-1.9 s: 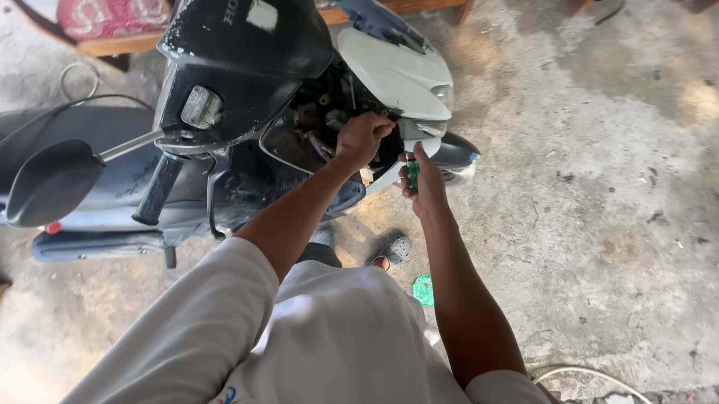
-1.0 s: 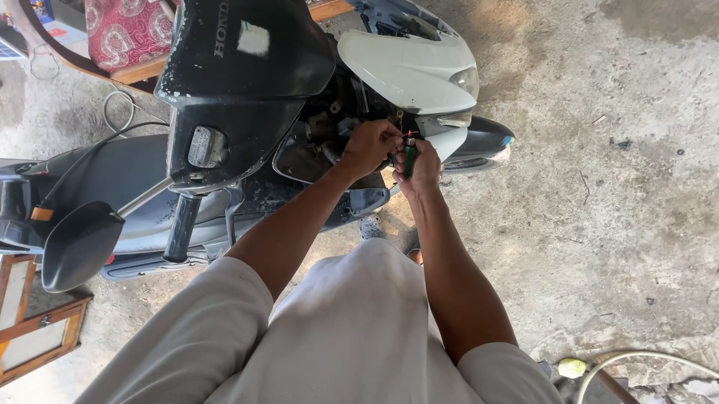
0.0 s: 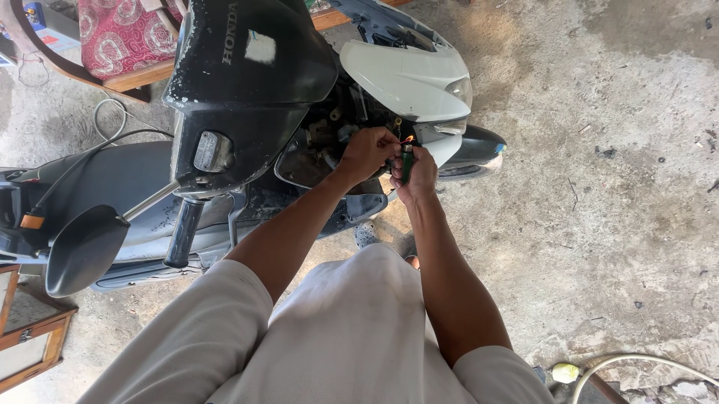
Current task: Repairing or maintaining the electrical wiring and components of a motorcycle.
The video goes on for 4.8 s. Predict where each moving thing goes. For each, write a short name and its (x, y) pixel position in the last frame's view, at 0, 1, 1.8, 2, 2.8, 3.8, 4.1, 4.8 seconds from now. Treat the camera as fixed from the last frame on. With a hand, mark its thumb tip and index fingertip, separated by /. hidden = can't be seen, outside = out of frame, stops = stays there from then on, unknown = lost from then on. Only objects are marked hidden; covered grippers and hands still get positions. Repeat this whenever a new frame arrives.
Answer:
green lighter: (407, 165) (410, 165) (421, 152) (419, 151) (565, 154) (414, 148) (420, 142) (432, 141)
left hand: (399, 148)/(397, 145) (397, 149)/(396, 147) (405, 149)/(404, 145) (405, 151)/(402, 149) (399, 132)/(399, 135) (395, 138)/(397, 141) (396, 140)/(395, 141) (390, 128)/(397, 132)
right hand: (414, 148)/(400, 152) (417, 149)/(406, 154) (404, 148)/(411, 145) (402, 152)/(416, 147) (557, 147)/(569, 158) (398, 139)/(402, 135) (398, 136)/(402, 140) (414, 134)/(411, 132)

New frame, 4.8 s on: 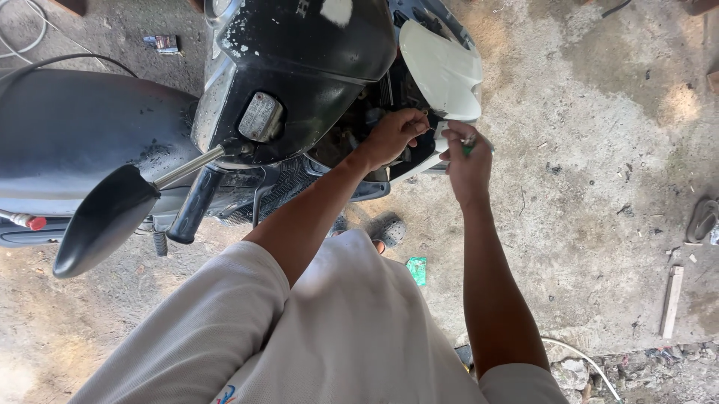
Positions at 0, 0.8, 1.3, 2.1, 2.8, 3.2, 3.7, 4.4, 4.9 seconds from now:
green lighter: (467, 146) (456, 138) (451, 153) (454, 141) (462, 125) (465, 121) (463, 121) (456, 124) (455, 126)
left hand: (424, 123)/(428, 128) (427, 136)/(424, 133) (426, 136)/(422, 133) (421, 140)/(423, 139) (429, 137)/(428, 135) (438, 142)/(434, 140) (426, 132)/(424, 130) (437, 134)/(424, 122) (431, 139)/(428, 135)
right hand: (452, 136)/(446, 132) (439, 128)/(435, 141) (441, 135)/(437, 144) (434, 131)/(437, 139) (443, 125)/(446, 133) (445, 122)/(447, 137) (444, 122)/(444, 135) (436, 120)/(435, 130) (436, 122)/(436, 126)

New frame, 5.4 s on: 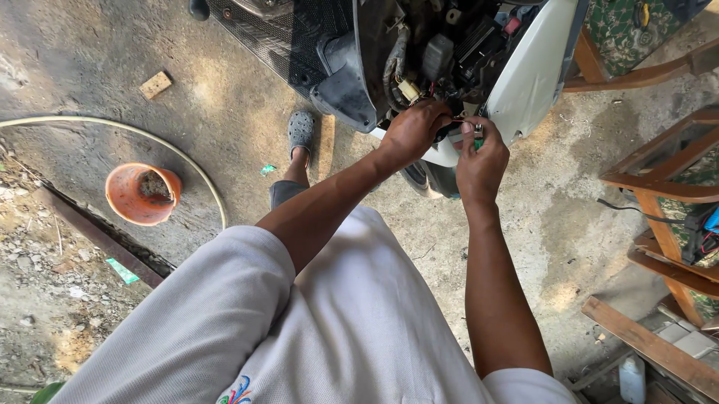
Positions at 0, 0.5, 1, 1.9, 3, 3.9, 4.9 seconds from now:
green lighter: (479, 137) (469, 140) (472, 116) (478, 136) (470, 124) (452, 153) (444, 146)
right hand: (463, 120)/(465, 122) (469, 135)/(470, 119) (456, 118)/(465, 104) (458, 128)/(453, 132) (466, 132)/(476, 104) (474, 128)/(452, 139) (465, 134)/(452, 129)

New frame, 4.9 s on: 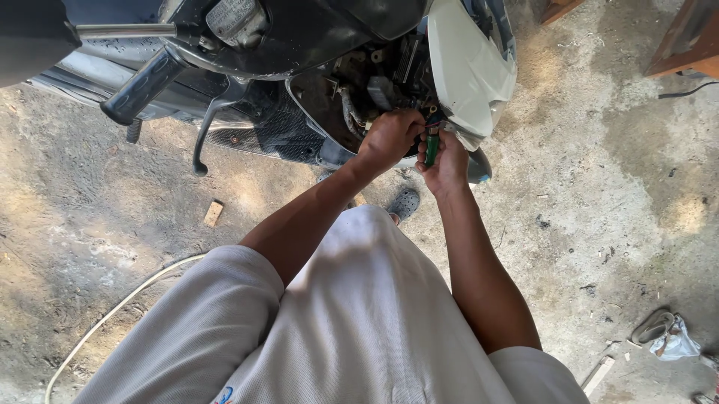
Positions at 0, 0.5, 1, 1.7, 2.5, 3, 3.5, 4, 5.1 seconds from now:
green lighter: (431, 148) (437, 140) (439, 134) (427, 130) (428, 132) (426, 132) (427, 133) (434, 136) (433, 137)
left hand: (420, 127)/(420, 124) (423, 118)/(427, 114) (419, 108)/(421, 110) (415, 114)/(417, 114) (416, 116)/(417, 114) (414, 117)/(416, 115) (415, 118)/(416, 115) (414, 119)/(415, 116) (417, 128)/(418, 124)
right hand: (443, 130)/(430, 132) (436, 134)/(435, 134) (425, 119)/(430, 137) (412, 115)/(414, 120) (410, 120)/(413, 126) (412, 121)/(413, 123) (409, 122)/(411, 124) (415, 127)/(418, 138) (421, 130)/(437, 132)

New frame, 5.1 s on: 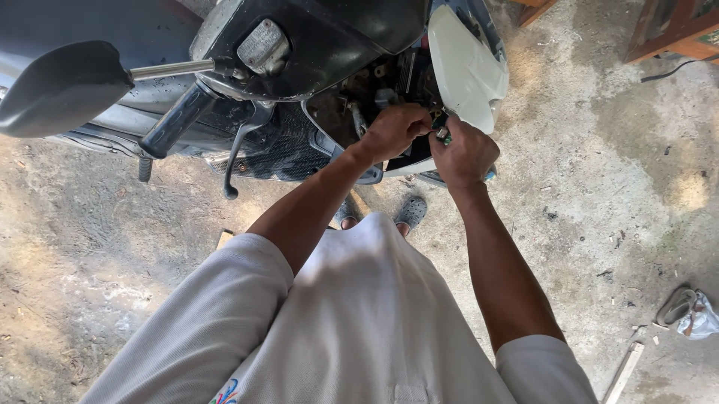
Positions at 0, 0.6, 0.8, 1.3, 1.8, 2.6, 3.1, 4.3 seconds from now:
green lighter: (444, 136) (628, 168) (510, 151) (449, 135) (459, 123) (455, 136) (462, 127) (466, 137)
right hand: (431, 130)/(447, 130) (631, 156)/(633, 165) (502, 132)/(509, 118) (437, 128)/(440, 122) (442, 118)/(441, 137) (435, 134)/(440, 126) (441, 122)/(439, 136) (448, 114)/(447, 125)

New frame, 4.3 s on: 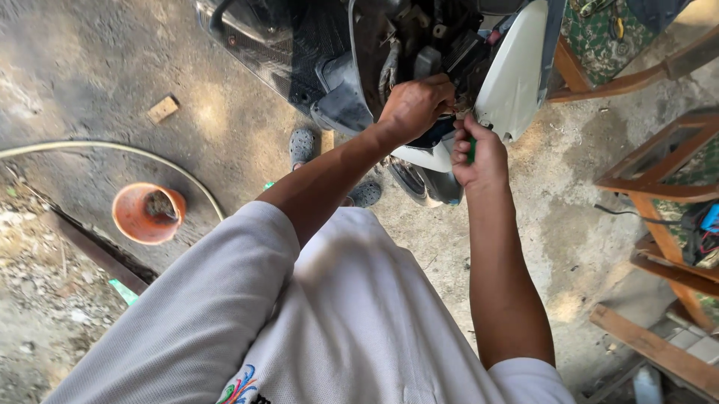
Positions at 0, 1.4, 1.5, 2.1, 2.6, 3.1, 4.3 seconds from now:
green lighter: (471, 148) (473, 141) (476, 145) (485, 128) (490, 125) (490, 127) (471, 122)
thin electrical wire: (457, 112) (458, 110) (462, 111) (462, 110) (457, 109) (452, 105) (440, 107)
left hand: (450, 107)/(446, 103) (451, 104)/(446, 102) (450, 105)/(446, 104) (452, 115)/(451, 108) (449, 111)/(446, 97) (449, 121)/(449, 115) (443, 111)/(440, 125)
right hand: (471, 116)/(463, 125) (471, 110)/(470, 120) (476, 110)/(468, 119) (464, 115)/(469, 108) (469, 112)/(464, 124) (469, 115)/(466, 122) (458, 114)/(464, 112)

